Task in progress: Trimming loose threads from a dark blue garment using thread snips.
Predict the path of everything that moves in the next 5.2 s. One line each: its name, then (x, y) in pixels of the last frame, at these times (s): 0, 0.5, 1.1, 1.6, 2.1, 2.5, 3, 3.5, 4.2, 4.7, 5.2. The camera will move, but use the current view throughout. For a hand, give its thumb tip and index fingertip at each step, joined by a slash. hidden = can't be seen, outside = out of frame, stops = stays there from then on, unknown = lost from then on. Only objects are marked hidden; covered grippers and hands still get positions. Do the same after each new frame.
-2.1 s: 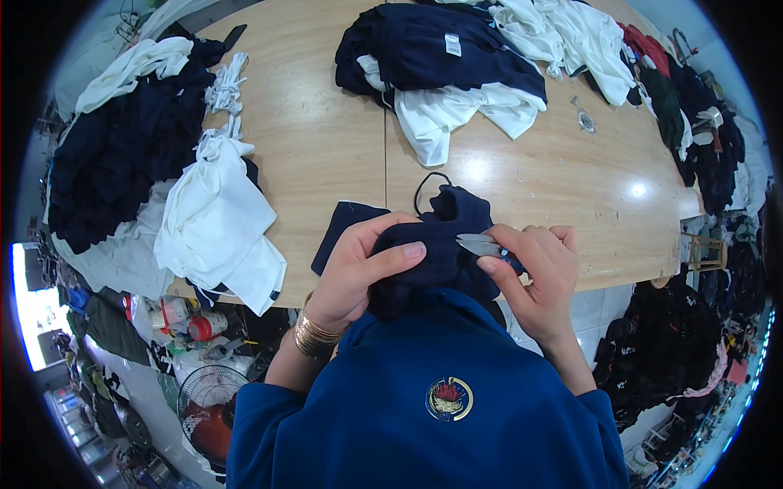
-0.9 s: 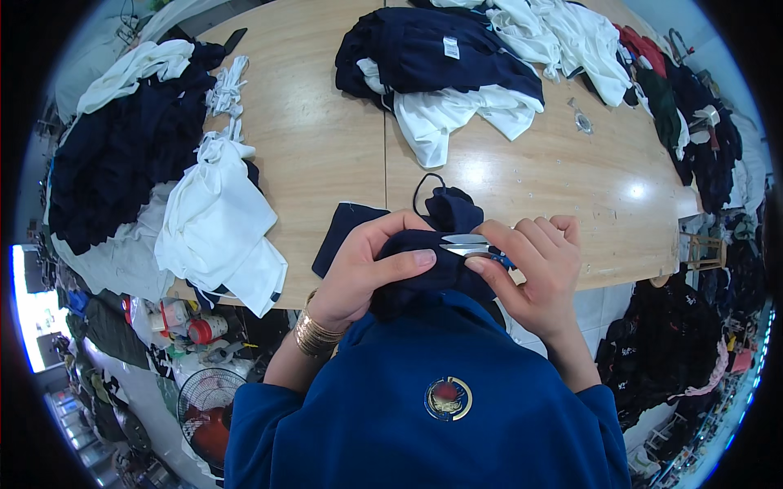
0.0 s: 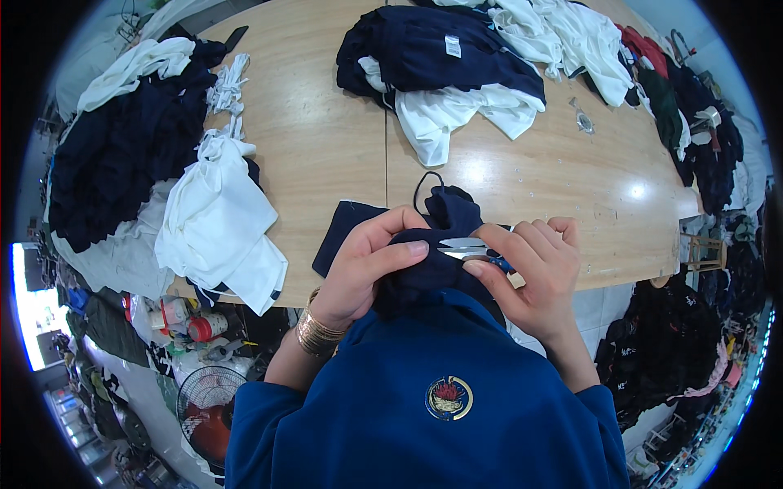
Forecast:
blue-handled thread snips: (482, 252) (482, 252) (495, 247) (506, 241) (501, 246) (496, 256) (493, 258) (494, 257) (496, 257) (487, 251) (499, 252)
left hand: (422, 246)/(426, 242) (418, 243)/(426, 239) (434, 254)/(449, 236) (427, 256)/(438, 243) (433, 246)/(440, 233) (428, 247)/(433, 211) (436, 261)/(436, 191) (434, 262)/(435, 191) (432, 257)/(434, 189) (424, 258)/(434, 195) (430, 259)/(426, 192)
right hand: (473, 262)/(489, 240) (475, 258)/(490, 240) (465, 269)/(462, 248) (480, 259)/(496, 226) (477, 264)/(500, 238) (475, 271)/(494, 250) (473, 272)/(495, 250) (474, 269)/(496, 253) (476, 271)/(501, 252) (469, 268)/(466, 233) (474, 270)/(490, 235)

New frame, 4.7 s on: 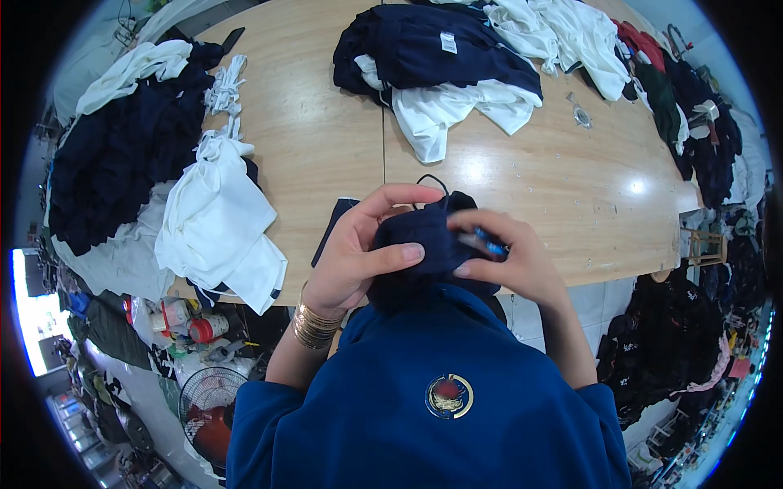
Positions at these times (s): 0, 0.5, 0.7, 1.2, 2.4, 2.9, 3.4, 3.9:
dark blue drawstring garment: (433, 244) (435, 244) (437, 245) (439, 246) (418, 270) (431, 269) (447, 246) (449, 250)
blue-handled thread snips: (485, 243) (496, 244) (493, 255) (498, 252) (475, 225) (477, 244) (497, 235) (512, 226)
left hand: (420, 250)/(429, 188) (427, 252)/(421, 185) (430, 258)/(422, 186) (432, 264)/(424, 186) (366, 285)/(384, 191) (377, 285)/(395, 203) (451, 266)/(456, 236) (439, 259)/(443, 242)
right hand: (466, 261)/(463, 226) (471, 263)/(487, 227) (473, 274)/(494, 244) (477, 268)/(496, 249) (462, 264)/(450, 242) (481, 290)/(450, 261) (468, 281)/(463, 218) (492, 242)/(494, 208)

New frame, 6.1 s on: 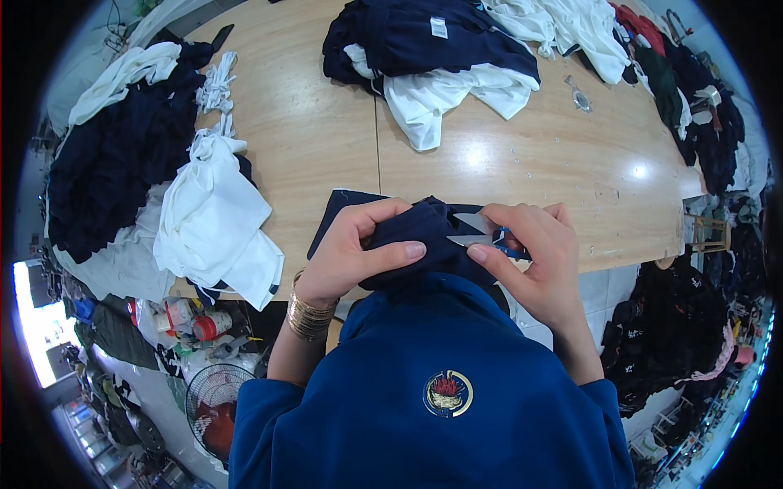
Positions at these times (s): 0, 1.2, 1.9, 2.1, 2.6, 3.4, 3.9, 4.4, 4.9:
dark blue drawstring garment: hidden (424, 237) (431, 246) stops
blue-handled thread snips: (494, 235) (482, 245) (489, 233) (488, 235) (483, 239) stops
right hand: (474, 252)/(488, 218) (466, 256)/(481, 235) (471, 247)/(484, 227) (470, 250)/(483, 228) (467, 252)/(482, 231) (467, 259)/(484, 235) (469, 259)/(488, 233) (469, 256)/(486, 233) (465, 258)/(481, 232)

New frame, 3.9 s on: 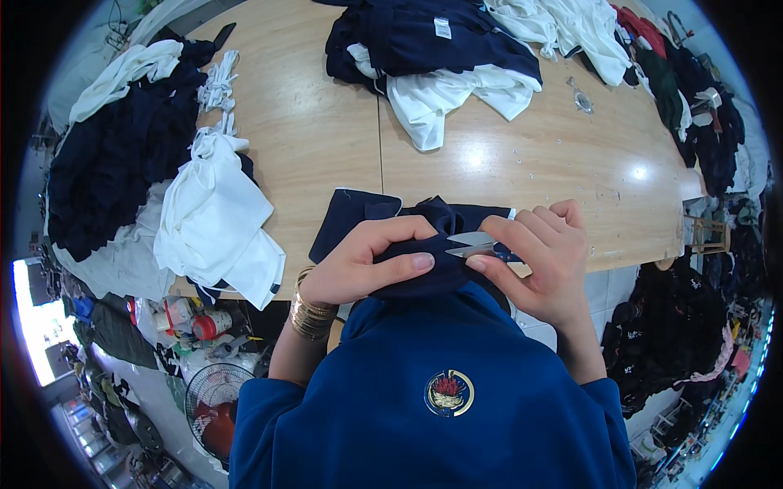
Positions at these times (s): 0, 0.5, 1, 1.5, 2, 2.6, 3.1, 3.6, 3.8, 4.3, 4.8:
blue-handled thread snips: (489, 246) (490, 243) (487, 242) (494, 255) (540, 236) (497, 233) (495, 233) (492, 229) (505, 227) (491, 267) (504, 274)
left hand: (433, 261)/(443, 253) (431, 257)/(443, 253) (430, 258)/(437, 254) (441, 261)/(451, 246) (443, 253)/(445, 230) (434, 262)/(436, 237) (434, 263)/(436, 239) unknown
right hand: (475, 259)/(494, 233) (475, 256)/(492, 233) (472, 258)/(487, 232) (472, 254)/(472, 230) (504, 233)/(507, 214) (474, 253)/(493, 220) (473, 253)/(491, 221) (471, 254)/(483, 217) (481, 247)/(486, 216) (485, 251)/(474, 237) (478, 245)/(476, 236)

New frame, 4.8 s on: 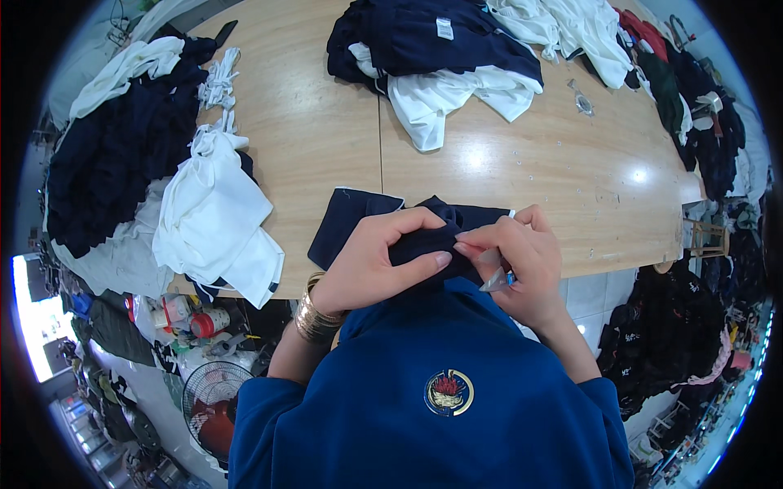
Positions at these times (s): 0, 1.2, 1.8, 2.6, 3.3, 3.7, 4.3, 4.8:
dark blue drawstring garment: (431, 243) (431, 245) (432, 244) (431, 245) (440, 251) (435, 252) (446, 249) (437, 245)
blue-handled thread snips: (503, 275) (490, 238) (488, 235) (485, 243) (537, 233) (495, 266) (501, 227) (493, 247)
left hand: (445, 262)/(446, 238) (433, 265)/(434, 243) (433, 266)/(440, 241) (427, 262)/(441, 235) (448, 281)/(453, 240) (453, 280)/(461, 238) (445, 258)/(453, 237) (443, 260)/(435, 248)
right hand: (477, 245)/(476, 237) (474, 250)/(488, 230) (472, 248)/(484, 230) (472, 253)/(481, 235) (498, 219)/(506, 215) (482, 248)/(474, 225) (479, 246)/(493, 219) (478, 257)/(495, 238)

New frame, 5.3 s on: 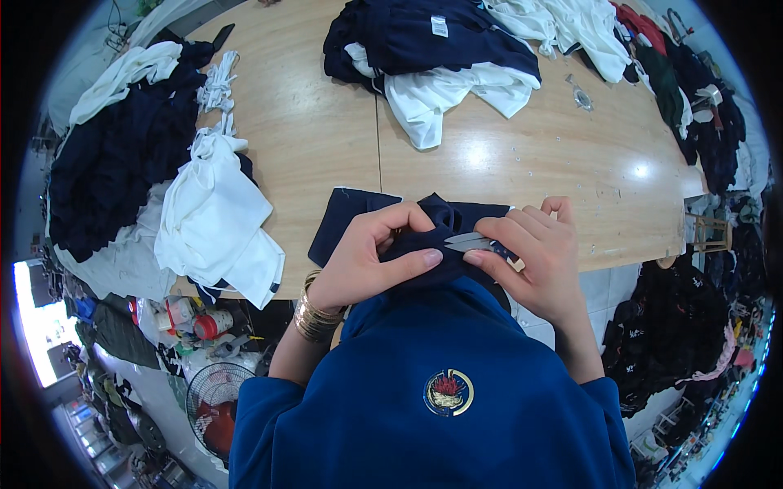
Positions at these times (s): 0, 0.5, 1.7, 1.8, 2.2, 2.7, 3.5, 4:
blue-handled thread snips: (488, 244) (486, 241) (494, 235) (492, 236) (494, 233) (495, 227) (508, 219) (507, 221)
left hand: (437, 259)/(431, 243) (438, 256)/(435, 239) (408, 203)/(413, 214) (416, 211)/(418, 219) (429, 216)/(429, 222) (451, 277)/(446, 254) (438, 264)/(441, 204) unknown
right hand: (472, 253)/(487, 235) (470, 250)/(485, 233) (464, 250)/(469, 251) (465, 248)/(469, 251) (468, 242)/(470, 249) (470, 235)/(468, 243) (479, 217)/(473, 206) (480, 220)/(472, 201)

